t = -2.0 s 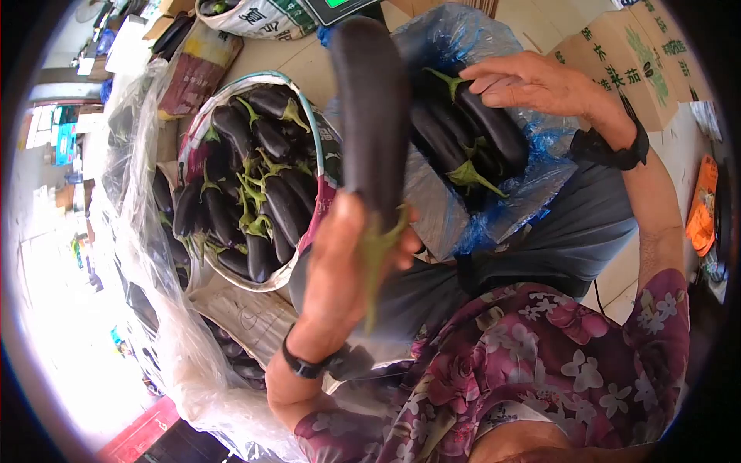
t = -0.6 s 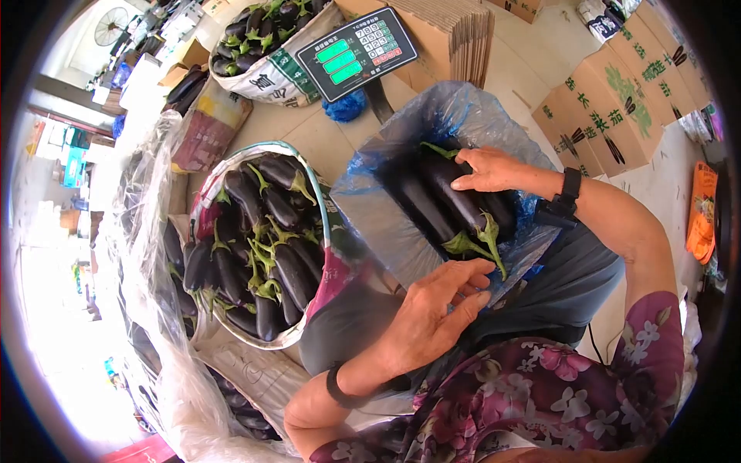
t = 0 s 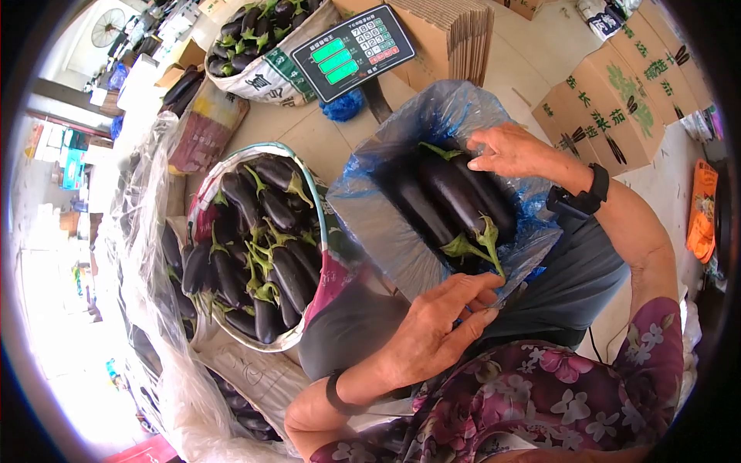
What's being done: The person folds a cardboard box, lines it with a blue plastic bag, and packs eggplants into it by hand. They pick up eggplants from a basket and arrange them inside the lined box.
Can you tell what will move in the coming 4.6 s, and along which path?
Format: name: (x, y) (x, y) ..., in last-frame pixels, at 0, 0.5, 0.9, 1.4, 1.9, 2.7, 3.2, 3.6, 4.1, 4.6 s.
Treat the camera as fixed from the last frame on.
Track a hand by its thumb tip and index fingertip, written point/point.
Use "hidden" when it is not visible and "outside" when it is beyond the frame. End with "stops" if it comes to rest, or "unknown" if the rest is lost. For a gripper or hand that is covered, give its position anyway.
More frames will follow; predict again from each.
long dark eggplant with long green stem: (454, 197) (452, 194) (445, 196) (425, 192) (444, 177) (384, 198) (284, 232) (280, 231) (286, 210) (282, 222)
thick glossy dark eggplant: (293, 278) (293, 278) (293, 278) (293, 278) (293, 278) (293, 278) (293, 278) (293, 278) (293, 278) (281, 258)
short dark eggplant with curved stem: (266, 319) (266, 319) (266, 319) (266, 319) (266, 319) (266, 319) (263, 310) (233, 287) (228, 243) (222, 253)
left hand: (488, 316)/(496, 278) (491, 313)/(499, 277) (429, 316)/(429, 283) (317, 295)/(318, 270) (319, 288)/(323, 276) (272, 305)/(266, 297) (276, 323)/(250, 311) (239, 288)/(238, 287) (237, 245)/(235, 247) (287, 259)/(253, 247)
right hand: (473, 167)/(477, 152) (459, 223)/(464, 168) (464, 190)/(459, 169) (462, 197)/(448, 165) (455, 185)/(459, 160) (406, 184)/(408, 161) (288, 221)/(299, 210) (281, 223)/(294, 215) (289, 199)/(298, 193) (284, 215)/(297, 210)

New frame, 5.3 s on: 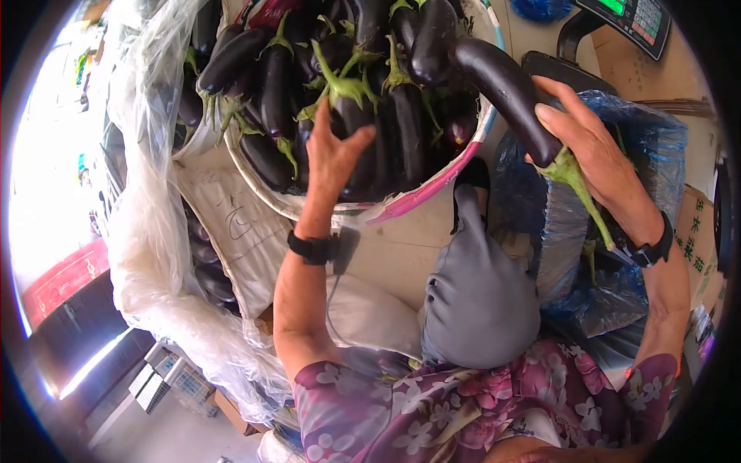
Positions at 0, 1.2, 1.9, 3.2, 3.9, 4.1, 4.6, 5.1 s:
long dark eggplant with long green stem: (509, 98) (474, 74) hidden (477, 60) stops
thick glossy dark eggplant: (410, 130) (411, 107) (672, 177) (635, 246) (659, 271) stops
slender dark eggplant: (358, 130) (357, 47) stops
left hand: (369, 127)/(336, 94) (425, 106)/(378, 56) (631, 55)/(596, 2) (662, 283)/(664, 248) (642, 302)/(659, 275) (641, 306)/(658, 280) (637, 299)/(659, 274) (611, 248)/(644, 234)
right hand: (545, 109)/(527, 87) (507, 94)/(514, 67) (646, 217)/(615, 86) (612, 239)/(634, 217) (681, 243)/(685, 216) (685, 229)/(686, 207) (668, 219)/(671, 203) (659, 247)/(657, 240)

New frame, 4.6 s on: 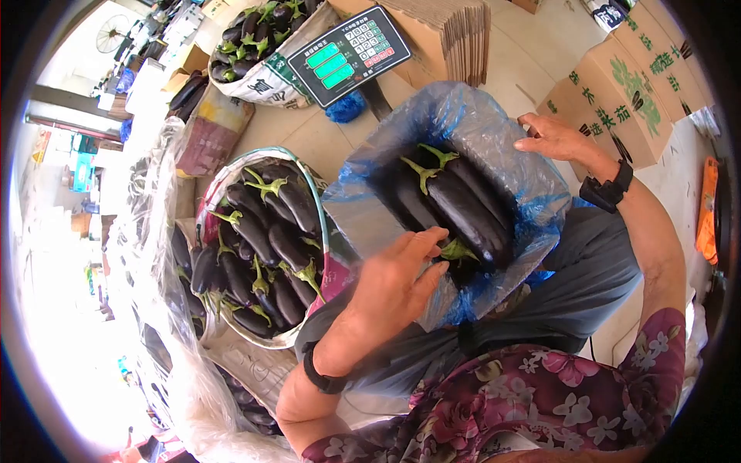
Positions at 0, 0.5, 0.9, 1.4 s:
thick glossy dark eggplant: (465, 215) (465, 215) (476, 228) (450, 187)
left hand: (436, 269)/(442, 231) (434, 244)/(449, 207) (459, 232)/(496, 213) (449, 183)/(425, 161)
right hand: (519, 146)/(522, 127) (528, 178)/(534, 170) (541, 160)/(545, 140) (475, 213)/(453, 196)

